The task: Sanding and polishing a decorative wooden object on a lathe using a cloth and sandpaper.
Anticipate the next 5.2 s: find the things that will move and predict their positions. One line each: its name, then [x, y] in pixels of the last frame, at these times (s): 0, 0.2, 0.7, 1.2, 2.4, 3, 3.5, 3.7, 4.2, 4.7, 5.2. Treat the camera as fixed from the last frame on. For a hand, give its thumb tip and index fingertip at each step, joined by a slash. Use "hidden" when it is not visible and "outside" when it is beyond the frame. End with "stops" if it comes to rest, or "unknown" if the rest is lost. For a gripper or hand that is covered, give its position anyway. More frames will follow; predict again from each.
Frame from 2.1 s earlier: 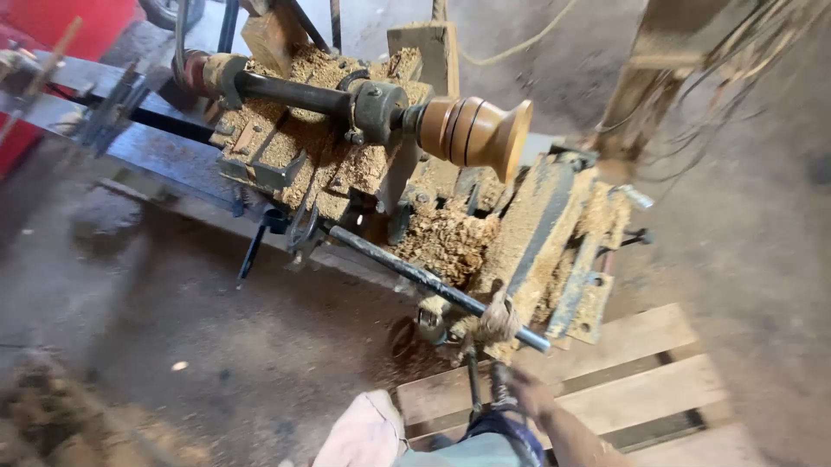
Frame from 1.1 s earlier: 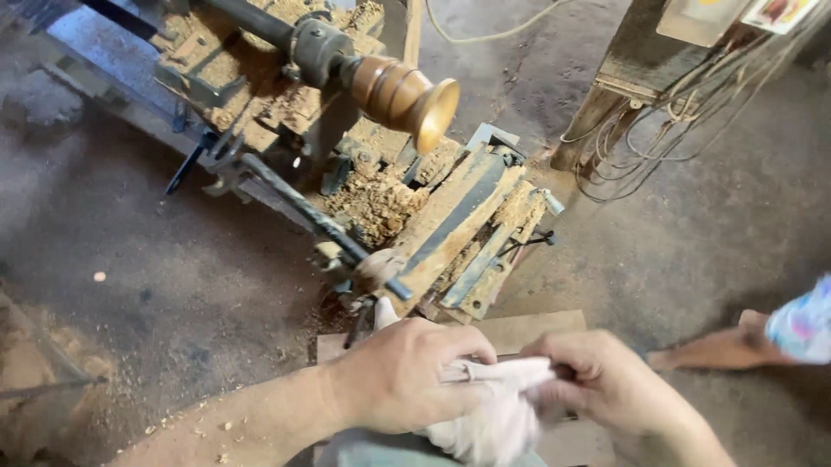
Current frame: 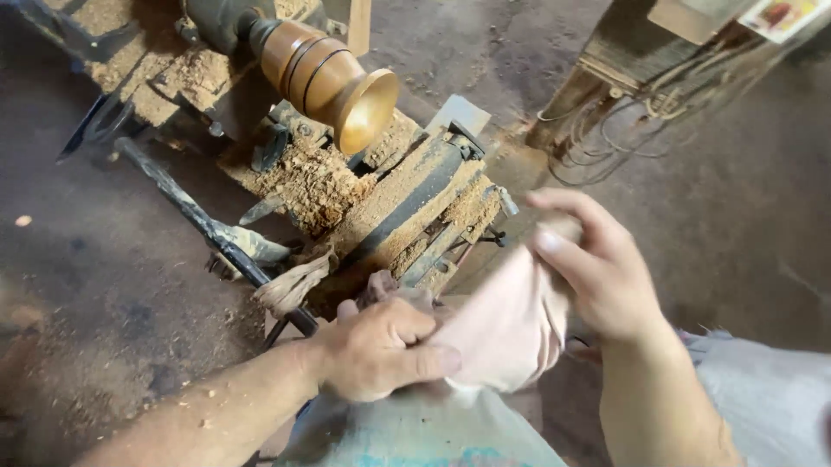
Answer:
pale pink cloth: [500, 324] [506, 299] [454, 308] [336, 373] [445, 229] [365, 256] [378, 250] stops
left hand: [453, 367]/[418, 390] [467, 310]/[483, 330] [426, 300]/[433, 304] [287, 380]/[280, 383] [326, 309]/[332, 290] [284, 341]/[295, 331] [306, 315]/[318, 315] stops
right hand: [540, 241]/[533, 208] [520, 227]/[506, 193] [491, 327]/[485, 283] [395, 394]/[375, 314] [485, 228]/[472, 185] [358, 150]/[374, 125] [373, 168]/[356, 124] [375, 173]/[360, 134] [375, 166]/[361, 130] [375, 172]/[363, 143] [381, 179]/[366, 141]

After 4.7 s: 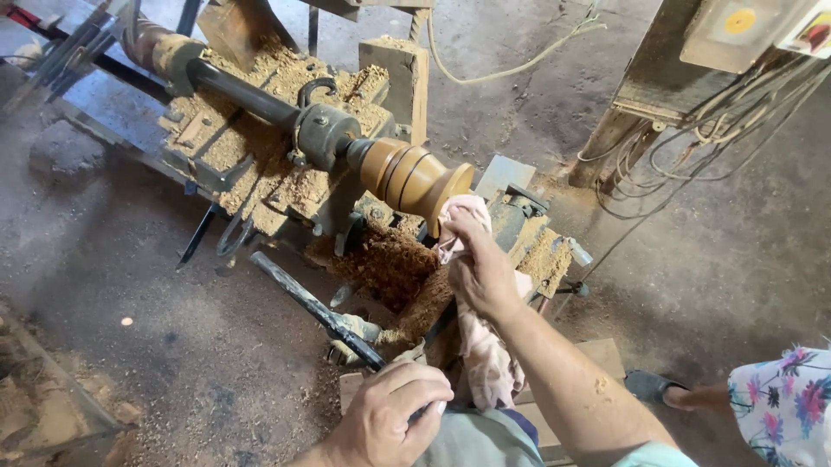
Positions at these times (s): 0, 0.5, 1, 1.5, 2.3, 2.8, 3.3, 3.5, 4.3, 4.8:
right hand: [462, 246]/[450, 223] [465, 250]/[450, 220] [466, 257]/[452, 226] [466, 253]/[446, 221] [471, 238]/[444, 224] [464, 257]/[453, 238] [471, 245]/[445, 220] [463, 256]/[453, 234] stops

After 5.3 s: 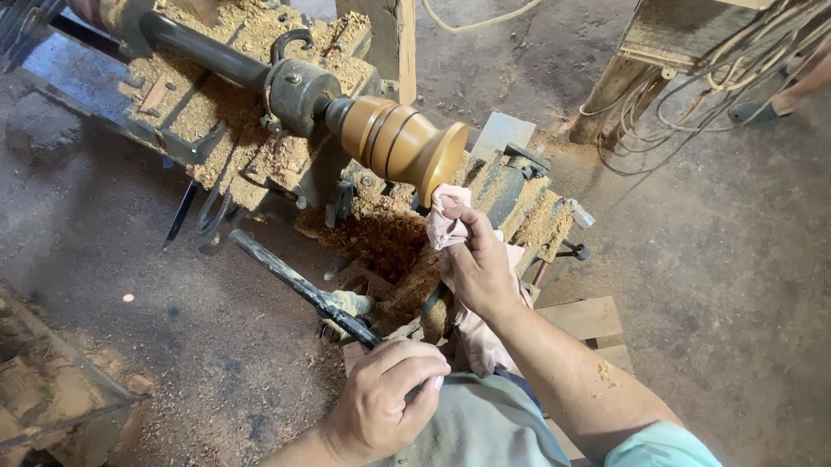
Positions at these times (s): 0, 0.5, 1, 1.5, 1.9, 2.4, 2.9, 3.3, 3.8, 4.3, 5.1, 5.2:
pale pink cloth: [473, 315] [476, 309] [487, 311] [495, 315] [486, 283] [485, 306] [487, 306] [488, 287] [473, 264] [467, 228] stops
left hand: [437, 374]/[446, 368] [440, 374]/[449, 367] [446, 372]/[455, 363] [453, 365]/[459, 360] [452, 363]/[458, 355] [451, 361]/[458, 353] [454, 360]/[460, 350] [450, 361]/[456, 351] [435, 358]/[442, 352] [430, 343]/[435, 337] [430, 335]/[436, 329] [430, 334]/[436, 328]
right hand: [449, 234]/[445, 219] [468, 236]/[445, 200] [472, 245]/[448, 200] [467, 254]/[445, 230] [494, 231]/[493, 211] [459, 230]/[454, 207] [455, 228]/[453, 209] [467, 204]/[443, 188] [476, 203]/[461, 205] [482, 149]/[484, 114] [481, 143]/[470, 118] [479, 145]/[469, 121]

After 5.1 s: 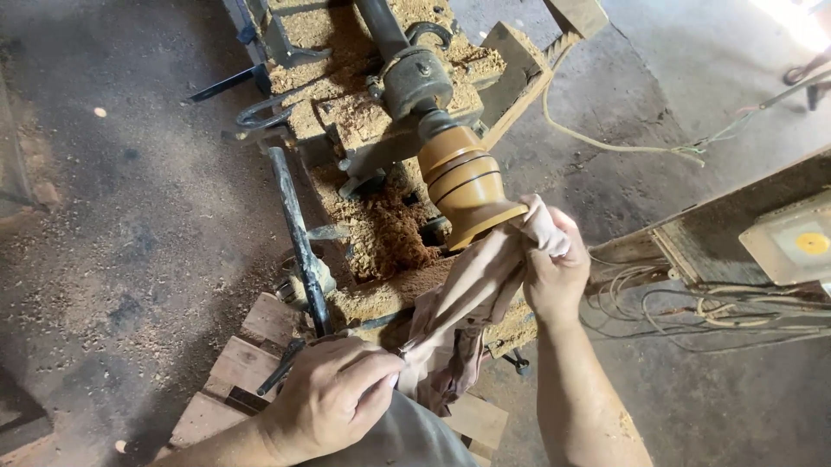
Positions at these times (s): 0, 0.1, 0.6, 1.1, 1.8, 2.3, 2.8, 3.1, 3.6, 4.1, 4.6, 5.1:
pale pink cloth: [474, 292] [474, 294] [472, 290] [471, 291] [474, 291] [475, 289] [478, 288] [472, 303] [480, 370] [390, 323] [380, 315] [379, 318]
left hand: [391, 368]/[400, 366] [391, 367]/[401, 366] [392, 362]/[406, 358] [393, 358]/[405, 356] [395, 353]/[404, 357] [399, 353]/[408, 356] [401, 353]/[408, 354] [406, 356]/[408, 348] [473, 408]/[470, 392] [426, 250]/[419, 257] [431, 238]/[422, 257] [432, 248]/[422, 263]
right hand: [531, 235]/[538, 210] [529, 236]/[535, 212] [529, 233]/[537, 213] [527, 239]/[535, 215] [526, 239]/[526, 214] [532, 238]/[536, 213] [531, 235]/[528, 220] [535, 288]/[526, 260] [492, 377]/[494, 343] [408, 304]/[412, 262] [390, 288]/[383, 268] [388, 297]/[384, 283]

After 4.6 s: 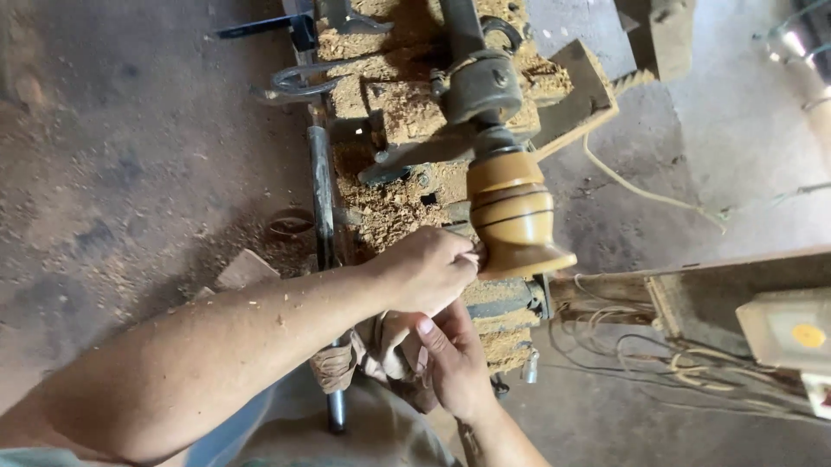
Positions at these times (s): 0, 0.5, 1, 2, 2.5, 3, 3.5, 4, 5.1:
left hand: [468, 266]/[455, 286] [464, 275]/[452, 290] [468, 243]/[461, 266] [469, 254]/[467, 269] [459, 226]/[462, 226] [460, 231]/[471, 233] [460, 225]/[466, 236] [475, 256]/[477, 258] [461, 234]/[469, 233]
right hand: [420, 318]/[412, 289] [410, 321]/[406, 301] [408, 313]/[407, 287] [406, 313]/[412, 280] [398, 292]/[399, 266] [402, 294]/[403, 268] [406, 291]/[408, 270] [412, 316]/[416, 284] [410, 303]/[415, 278]

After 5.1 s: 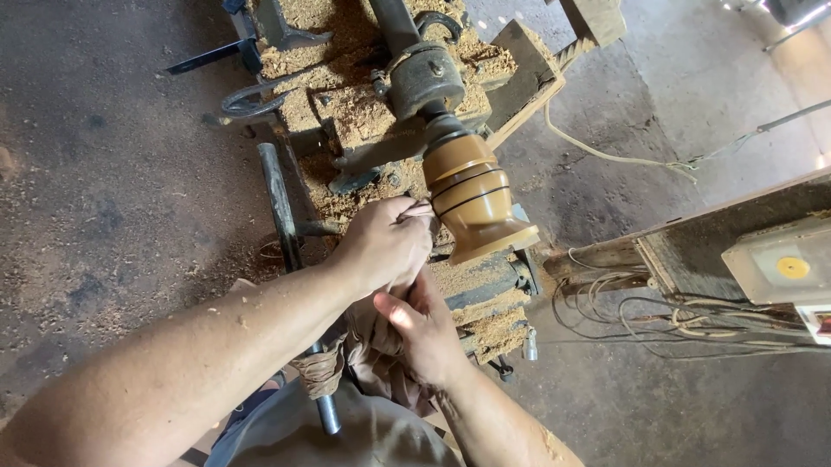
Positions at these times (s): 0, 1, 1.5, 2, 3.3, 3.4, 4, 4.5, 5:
pale pink cloth: [380, 324] [381, 333] [375, 334] [371, 337] [374, 350] [374, 351] [398, 333] [404, 334] [373, 331]
left hand: [422, 223]/[432, 221] [435, 246]/[444, 249] [433, 255]/[437, 268] [430, 257]/[444, 260] [433, 270]/[432, 279] [432, 276]/[435, 281] [440, 264]/[442, 267] [443, 268]/[445, 272] [432, 253]/[438, 260]
right hand: [379, 298]/[384, 273] [383, 318]/[385, 286] [377, 321]/[379, 285] [379, 318]/[381, 287] [379, 329]/[382, 315] [383, 333]/[383, 320] [399, 350]/[395, 318] [403, 356]/[400, 324] [383, 314]/[378, 283]

